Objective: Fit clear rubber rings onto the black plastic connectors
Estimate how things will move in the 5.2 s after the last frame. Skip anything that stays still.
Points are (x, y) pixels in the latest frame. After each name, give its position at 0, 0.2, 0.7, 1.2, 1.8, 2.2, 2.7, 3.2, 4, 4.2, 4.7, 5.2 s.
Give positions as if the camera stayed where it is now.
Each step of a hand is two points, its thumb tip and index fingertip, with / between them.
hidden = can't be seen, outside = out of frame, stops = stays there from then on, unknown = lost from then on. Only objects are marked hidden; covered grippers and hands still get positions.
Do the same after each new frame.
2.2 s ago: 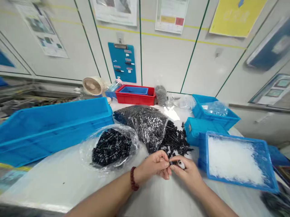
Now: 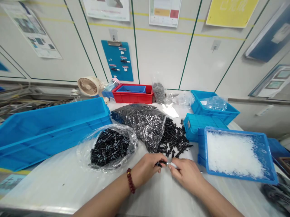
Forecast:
white ring applicator tool: (173, 165) (172, 163) (173, 164) (174, 165) (177, 161) (176, 160) (174, 159) (178, 156) (177, 158) stops
handful of black plastic connectors: (160, 163) (160, 162) (160, 161) (160, 164) (164, 166) (166, 168) (170, 172) (167, 171) (166, 167) (169, 170) (170, 170) (162, 160)
left hand: (161, 164)/(167, 165) (163, 162)/(168, 163) (163, 161)/(167, 163) (162, 163)/(167, 166) (162, 162)/(165, 165) (163, 162)/(165, 167) (165, 166)/(168, 169) (163, 164)/(167, 171) (163, 160)/(164, 167) (165, 163)/(168, 167) (165, 164)/(168, 168) (165, 161)/(165, 162)
right hand: (171, 165)/(174, 171) (173, 165)/(173, 170) (173, 166)/(175, 171) (170, 165)/(175, 170) (172, 161)/(170, 165) (173, 161)/(172, 166) (173, 161)/(174, 166) (176, 158)/(175, 161) (171, 159)/(171, 160) (172, 159)/(172, 163) (173, 161)/(173, 163) (175, 162)/(169, 162)

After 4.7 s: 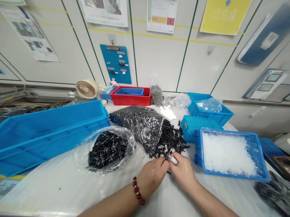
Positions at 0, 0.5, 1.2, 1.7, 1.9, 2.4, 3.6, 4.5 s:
white ring applicator tool: (173, 160) (174, 160) (173, 153) (172, 154) (173, 155) (171, 161) (169, 165) (171, 166)
handful of black plastic connectors: (168, 171) (160, 161) (153, 151) (159, 155) (155, 155) (155, 158) (157, 163) (158, 164)
left hand: (163, 165)/(166, 169) (162, 162)/(163, 163) (155, 154)/(158, 152) (158, 155)/(163, 153) (158, 156)/(160, 152) (160, 159)/(160, 161) (163, 164)/(165, 165) (163, 166)/(165, 166)
right hand: (171, 162)/(171, 164) (172, 163)/(167, 163) (173, 155)/(170, 152) (173, 156)/(171, 161) (173, 157)/(174, 164) (172, 163)/(174, 170) (170, 167)/(171, 173) (168, 166)/(174, 172)

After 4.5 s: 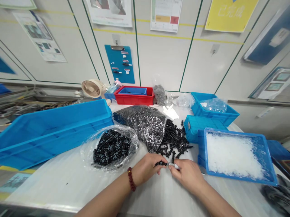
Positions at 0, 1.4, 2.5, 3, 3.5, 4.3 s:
white ring applicator tool: (174, 166) (173, 158) (171, 163) (170, 162) (174, 166) (176, 155)
handful of black plastic connectors: (161, 163) (156, 153) (159, 161) (158, 159) (159, 162) (152, 150)
left hand: (166, 165)/(168, 166) (160, 154)/(161, 155) (163, 162)/(167, 162) (163, 160)/(165, 161) (163, 163)/(168, 165) (162, 155)/(158, 152)
right hand: (171, 165)/(176, 172) (175, 161)/(176, 167) (174, 166)/(172, 170) (173, 165)/(173, 171) (171, 165)/(177, 173) (176, 157)/(175, 159)

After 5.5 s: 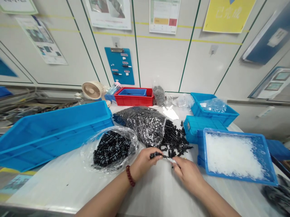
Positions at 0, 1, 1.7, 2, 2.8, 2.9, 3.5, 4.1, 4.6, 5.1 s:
white ring applicator tool: (171, 160) (173, 167) (171, 165) (173, 167) (175, 157) (175, 157) (172, 158) (168, 166) (172, 169) (168, 164)
handful of black plastic connectors: (155, 155) (159, 161) (157, 160) (159, 162) (152, 153) (157, 155) (153, 150) (158, 162) (159, 164) (156, 160)
left hand: (162, 156)/(162, 156) (164, 162)/(167, 164) (164, 161)/(165, 164) (166, 164)/(166, 168) (161, 153)/(157, 156) (157, 154)/(158, 156) (158, 151)/(158, 152) (162, 164)/(163, 163) (165, 168)/(166, 167) (161, 161)/(164, 162)
right hand: (175, 164)/(174, 168) (172, 165)/(175, 172) (173, 167)/(174, 173) (171, 167)/(177, 175) (176, 159)/(176, 163) (176, 159)/(175, 163) (177, 163)/(172, 164) (173, 171)/(168, 172) (170, 168)/(175, 175) (173, 167)/(169, 170)

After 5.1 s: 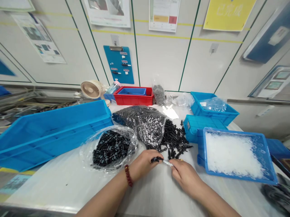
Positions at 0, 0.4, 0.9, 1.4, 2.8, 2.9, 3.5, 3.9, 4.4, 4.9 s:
white ring applicator tool: (168, 163) (173, 168) (173, 167) (174, 159) (168, 164) (167, 164) (177, 154) (174, 157) (178, 160) (175, 161)
handful of black plastic connectors: (156, 160) (159, 163) (158, 163) (156, 158) (152, 156) (152, 155) (150, 147) (161, 157) (154, 152) (153, 155)
left hand: (161, 160)/(164, 162) (164, 165)/(166, 165) (164, 165)/(166, 165) (162, 160)/(166, 156) (157, 162)/(166, 159) (159, 162)/(167, 159) (158, 145)/(159, 151) (159, 157)/(162, 158) (161, 153)/(161, 155) (164, 155)/(164, 157)
right hand: (173, 167)/(169, 169) (170, 167)/(176, 175) (169, 167)/(177, 174) (177, 163)/(175, 166) (169, 166)/(174, 168) (168, 166)/(174, 169) (177, 157)/(172, 153) (175, 159)/(170, 156) (175, 161)/(181, 169) (174, 162)/(179, 170)

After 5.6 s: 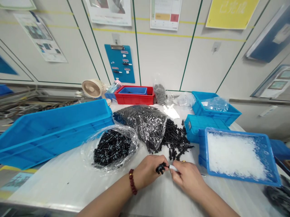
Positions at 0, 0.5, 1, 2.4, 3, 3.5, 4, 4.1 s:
white ring applicator tool: (173, 168) (173, 166) (174, 167) (177, 152) (180, 150) (179, 155) (174, 162) (174, 163)
single black plastic connector: hidden hidden hidden hidden (169, 148) (164, 153) (170, 161) (170, 162)
left hand: (167, 167)/(167, 168) (166, 165)/(171, 164) (167, 165)/(171, 166) (135, 139)/(137, 138) (169, 152)/(169, 154) (164, 154)/(165, 153) (170, 162)/(174, 162) (170, 163)/(175, 162)
right hand: (173, 169)/(176, 173) (174, 168)/(175, 173) (173, 168)/(177, 174) (178, 155)/(176, 158) (181, 152)/(177, 153) (178, 155)/(180, 163) (174, 164)/(175, 169) (174, 165)/(175, 169)

